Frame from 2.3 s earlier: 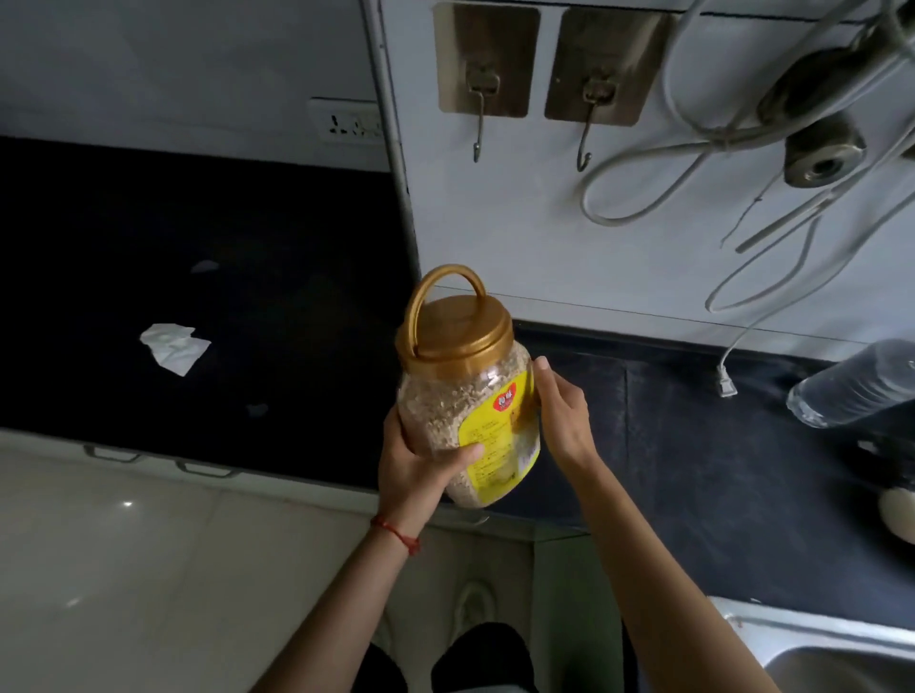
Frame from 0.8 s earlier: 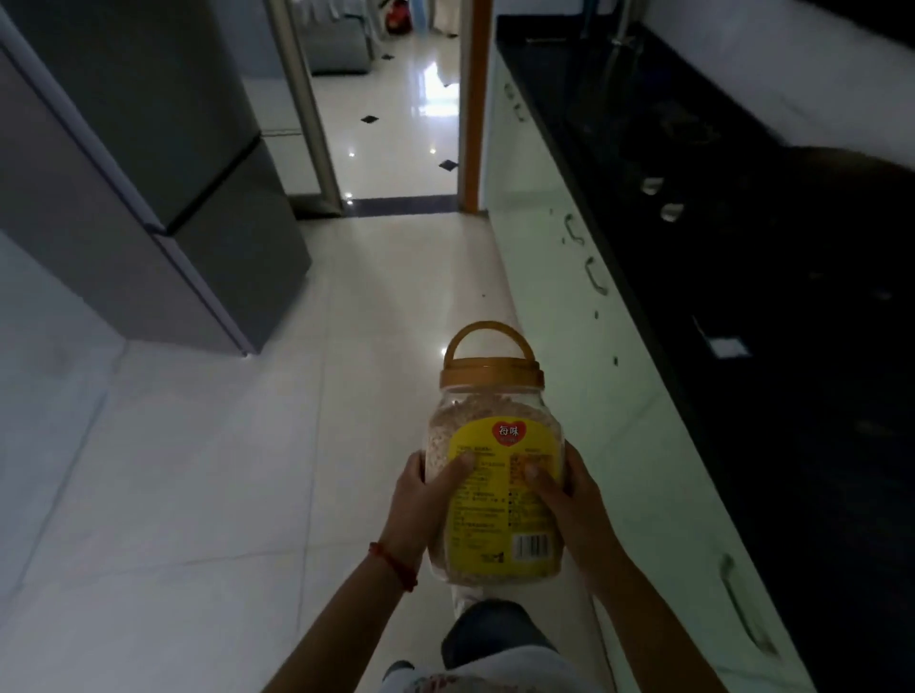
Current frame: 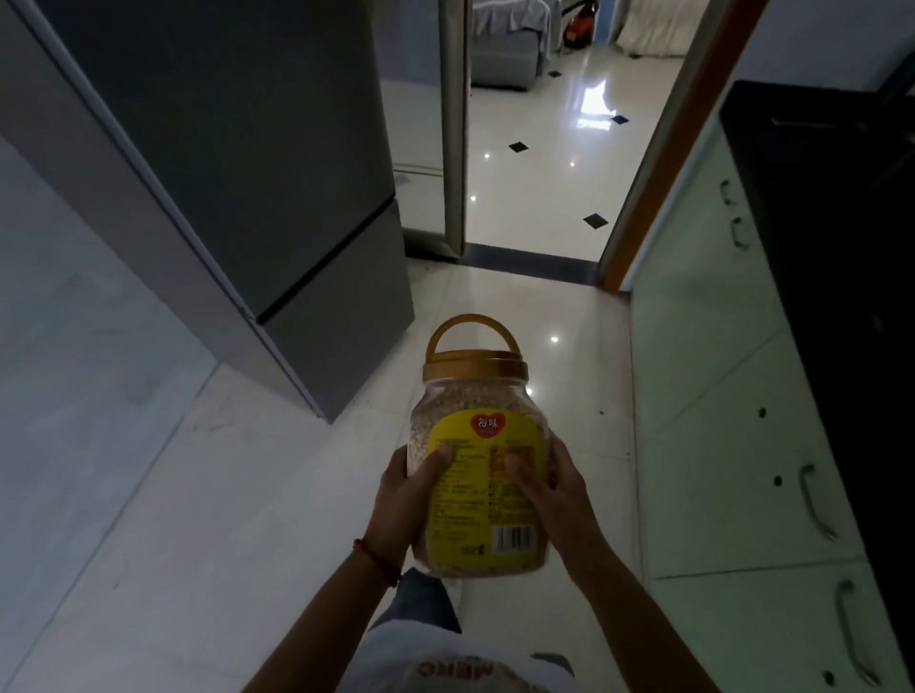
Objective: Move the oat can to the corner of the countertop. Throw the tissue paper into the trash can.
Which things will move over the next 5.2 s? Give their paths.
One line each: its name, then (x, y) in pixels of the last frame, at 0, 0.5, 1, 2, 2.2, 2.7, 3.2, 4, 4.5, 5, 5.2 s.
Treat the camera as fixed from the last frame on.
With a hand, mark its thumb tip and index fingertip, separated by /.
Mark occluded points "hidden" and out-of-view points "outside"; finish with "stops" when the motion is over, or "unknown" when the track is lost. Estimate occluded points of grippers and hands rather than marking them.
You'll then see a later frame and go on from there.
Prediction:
oat jar with yellow label and gold lid: (479, 464) (580, 258) (629, 151) (776, 79) (810, 83) (882, 93) outside outside stops
left hand: (463, 460)/(459, 443) (573, 238)/(549, 270) (624, 133)/(603, 171) (779, 61)/(760, 101) (815, 62)/(793, 104) (877, 75)/(874, 110) (900, 105)/outside outside outside (865, 175)/(864, 187) (822, 197)/(821, 208)
right hand: (510, 465)/(517, 420) (604, 245)/(601, 260) (650, 134)/(642, 166) (791, 70)/(800, 107) (822, 81)/(836, 109) (873, 102)/outside (903, 121)/outside outside outside (857, 157)/(841, 198) (746, 242)/(753, 245)

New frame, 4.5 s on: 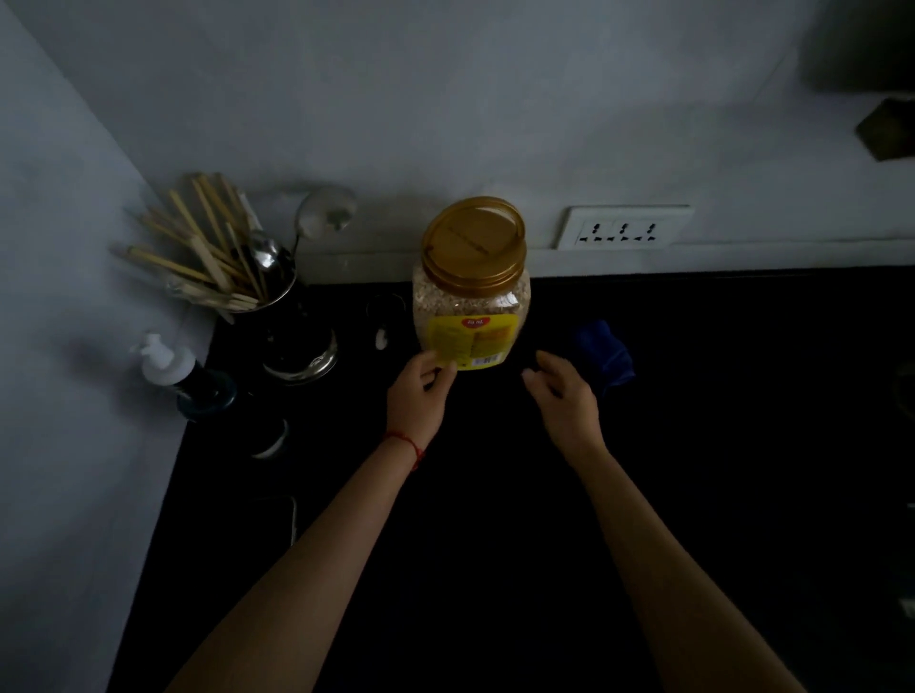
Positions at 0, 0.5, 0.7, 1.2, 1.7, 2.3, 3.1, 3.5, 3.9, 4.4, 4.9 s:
left hand: (455, 363)/(441, 352) (625, 572)/(630, 561) outside outside outside outside outside outside outside outside outside
right hand: (526, 368)/(536, 349) outside/(780, 680) outside outside outside outside outside outside outside outside outside

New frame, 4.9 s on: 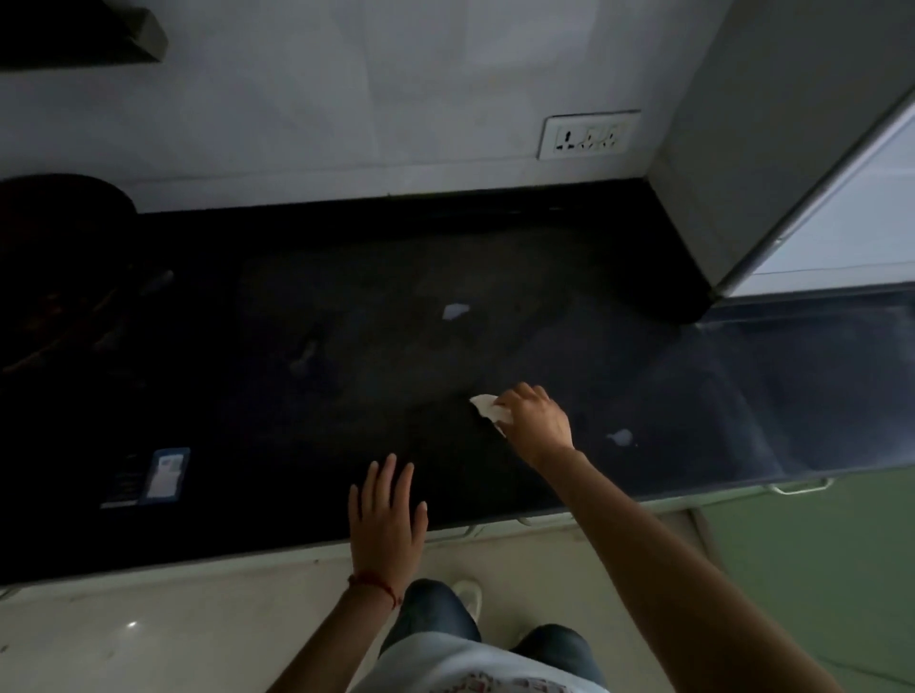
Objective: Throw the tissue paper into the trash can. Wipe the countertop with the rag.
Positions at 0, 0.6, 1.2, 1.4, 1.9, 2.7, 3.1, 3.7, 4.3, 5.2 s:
crumpled white tissue: (493, 410) (770, 636) outside outside hidden hidden hidden hidden hidden hidden
left hand: (418, 487)/(409, 481) (619, 515)/(612, 490) outside outside outside outside unknown
right hand: (498, 415)/(499, 392) (760, 631)/(774, 663) outside outside unknown

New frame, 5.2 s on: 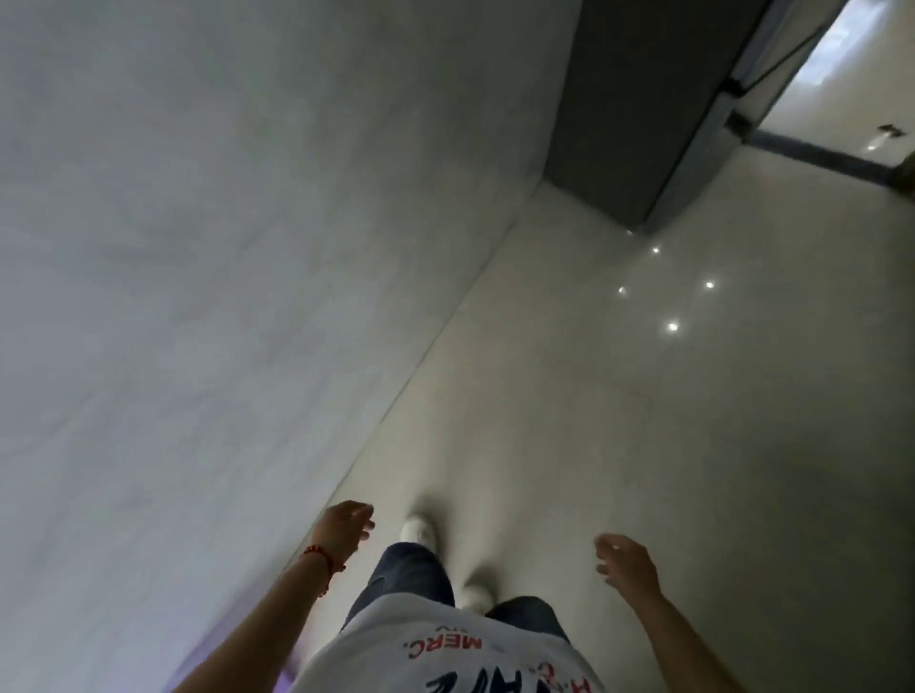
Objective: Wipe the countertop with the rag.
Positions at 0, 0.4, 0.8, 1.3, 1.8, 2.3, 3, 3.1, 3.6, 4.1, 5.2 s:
left hand: (368, 510)/(374, 516) (443, 366)/(442, 375) (559, 276)/(562, 278) (663, 206)/(668, 207) (739, 137)/(735, 144) (881, 106)/(875, 113) outside outside outside outside outside
right hand: (594, 543)/(593, 542) (641, 420)/(637, 418) (689, 401)/(687, 399) (788, 312)/(784, 314) (852, 223)/(845, 232) outside outside outside outside outside outside

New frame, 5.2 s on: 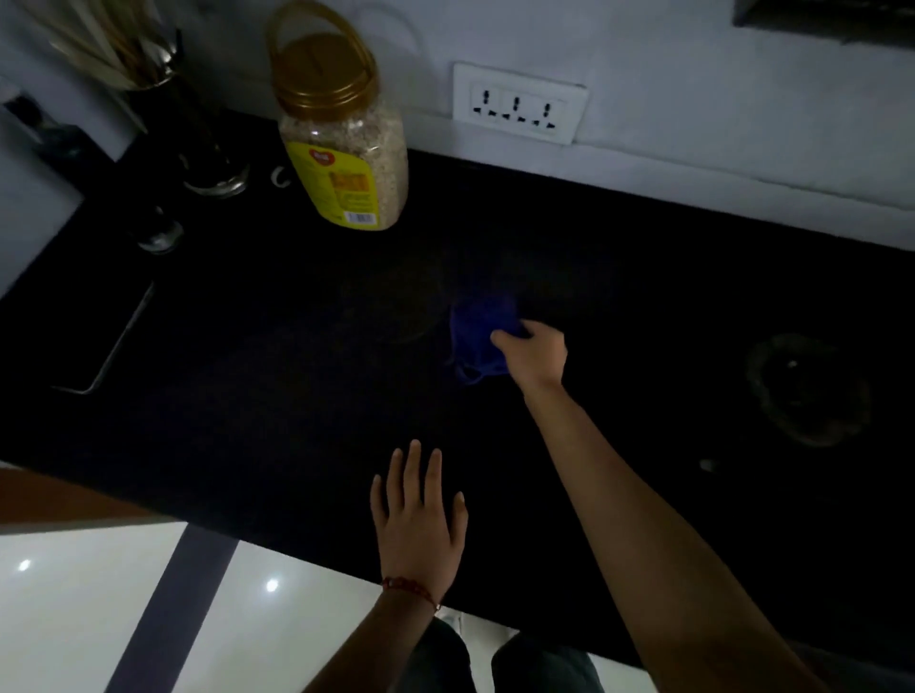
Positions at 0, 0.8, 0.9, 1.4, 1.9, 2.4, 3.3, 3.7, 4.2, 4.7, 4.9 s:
blue rag: (485, 336) outside outside outside outside outside outside outside outside outside outside
left hand: (458, 493)/(436, 462) outside/(735, 692) outside outside outside outside outside outside outside outside outside
right hand: (495, 332)/(502, 330) outside outside outside outside outside outside outside outside outside outside

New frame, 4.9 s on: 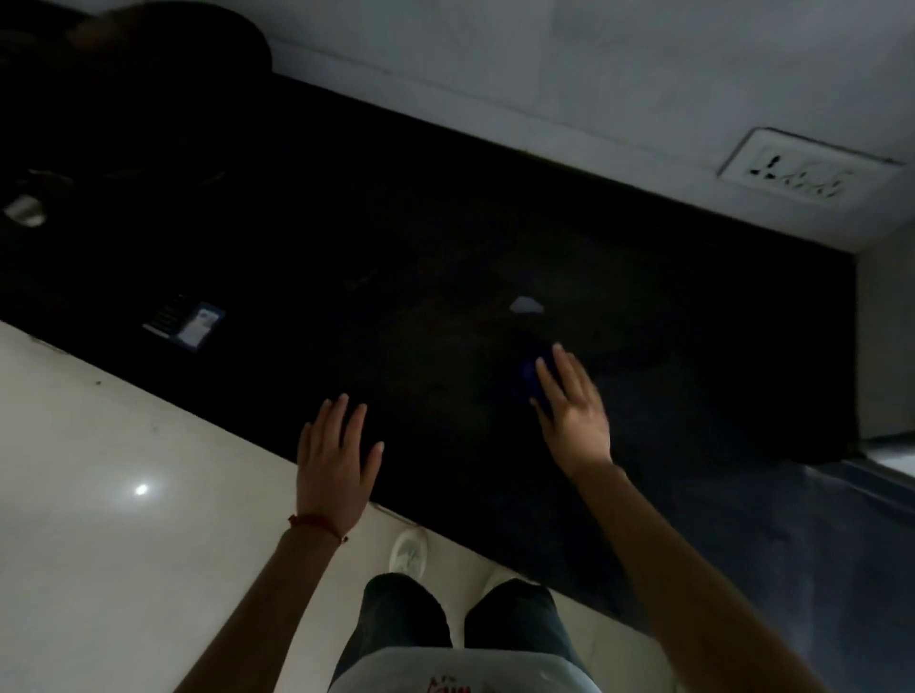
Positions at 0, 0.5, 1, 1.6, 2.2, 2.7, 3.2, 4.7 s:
blue rag: (546, 379) (556, 300) (439, 327) (378, 261) (379, 266) (430, 342) (418, 398) outside
left hand: (381, 432)/(362, 420) (368, 421)/(355, 412) (364, 422)/(355, 412) (300, 369)/(296, 364) (304, 379)/(295, 363) (303, 386)/(296, 369) (266, 520)/(258, 510) outside
right hand: (535, 398)/(541, 365) (538, 316)/(551, 287) (456, 356)/(436, 311) (367, 287)/(363, 252) (375, 295)/(369, 253) (434, 381)/(420, 329) (420, 435)/(407, 400) outside

